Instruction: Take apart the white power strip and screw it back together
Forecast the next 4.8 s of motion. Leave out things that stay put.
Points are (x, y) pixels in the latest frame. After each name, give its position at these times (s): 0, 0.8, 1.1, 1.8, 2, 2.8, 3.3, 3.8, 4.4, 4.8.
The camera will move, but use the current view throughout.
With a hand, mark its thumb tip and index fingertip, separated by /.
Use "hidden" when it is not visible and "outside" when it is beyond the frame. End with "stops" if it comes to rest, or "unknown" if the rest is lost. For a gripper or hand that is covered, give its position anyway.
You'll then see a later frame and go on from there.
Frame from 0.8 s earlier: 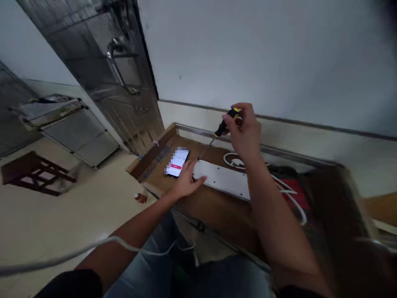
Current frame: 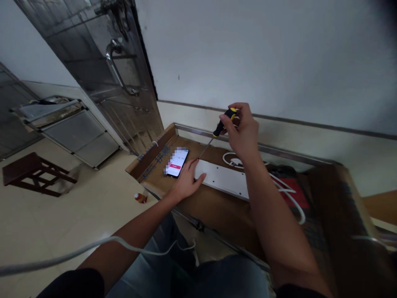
black and yellow screwdriver: (218, 131) (217, 132) (223, 129) (221, 129) (221, 129) (222, 130) (209, 134) (209, 135) (209, 133) (210, 132)
left hand: (204, 174)/(200, 160) (198, 166)/(199, 162) (197, 161)/(198, 162) stops
right hand: (221, 116)/(227, 108) (222, 114)/(229, 110) (228, 111)/(237, 107) (225, 111)/(233, 107) (226, 112)/(233, 107) (226, 111)/(235, 107) (210, 124)/(212, 109) (209, 126)/(210, 110) (208, 124)/(213, 109) (209, 121)/(215, 108)

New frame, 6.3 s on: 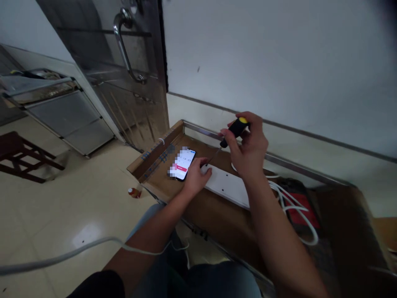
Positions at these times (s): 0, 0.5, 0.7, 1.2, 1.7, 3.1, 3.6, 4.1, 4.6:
black and yellow screwdriver: (224, 143) (218, 136) (217, 136) (220, 137) (220, 138) (218, 140) (221, 141) stops
right hand: (223, 132)/(236, 118) (227, 117)/(224, 108) (219, 115)/(230, 108) (221, 114)/(235, 102) (216, 117)/(236, 108) (212, 127)/(219, 117) (213, 124)/(227, 115) (218, 124)/(232, 123) (216, 125)/(231, 118)

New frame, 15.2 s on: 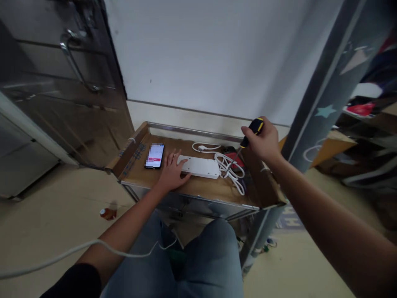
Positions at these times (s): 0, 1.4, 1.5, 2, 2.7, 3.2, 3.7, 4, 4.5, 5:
black and yellow screwdriver: (244, 143) (238, 141) (237, 142) (236, 144) (231, 142) (229, 140) (233, 140) stops
left hand: (189, 174)/(188, 161) (213, 176)/(213, 166) (213, 176)/(212, 166) (214, 175)/(214, 166) (213, 172)/(214, 164) (213, 170)/(213, 162) (212, 170)/(213, 163) (218, 162)/(220, 161) stops
right hand: (242, 128)/(253, 131) (236, 129)/(237, 129) (235, 130)/(236, 130) (233, 132)/(238, 130) (224, 137)/(235, 123) (226, 136)/(228, 122) (231, 137)/(227, 122) (236, 134)/(236, 125) (234, 134)/(237, 123) (233, 134)/(231, 121)

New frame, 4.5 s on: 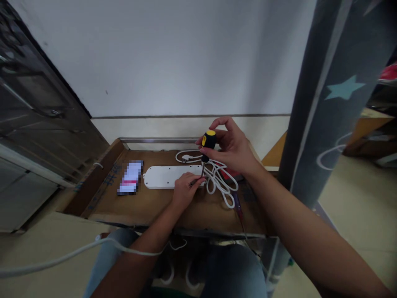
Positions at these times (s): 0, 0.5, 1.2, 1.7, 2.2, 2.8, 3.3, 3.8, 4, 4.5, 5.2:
left hand: (205, 179)/(203, 179) (203, 178)/(204, 178) (204, 179)/(203, 178) (200, 178)/(201, 179) (203, 179)/(203, 178) (202, 179)/(203, 178) (203, 188)/(201, 178) (200, 186)/(201, 177) stops
right hand: (199, 151)/(208, 132) (200, 150)/(199, 130) (194, 151)/(206, 136) (198, 151)/(198, 137) (193, 157)/(194, 134) (195, 151)/(198, 130) (196, 148)/(209, 139) (202, 142)/(210, 134) (196, 146)/(212, 141) (199, 145)/(213, 140) (193, 151)/(214, 131)

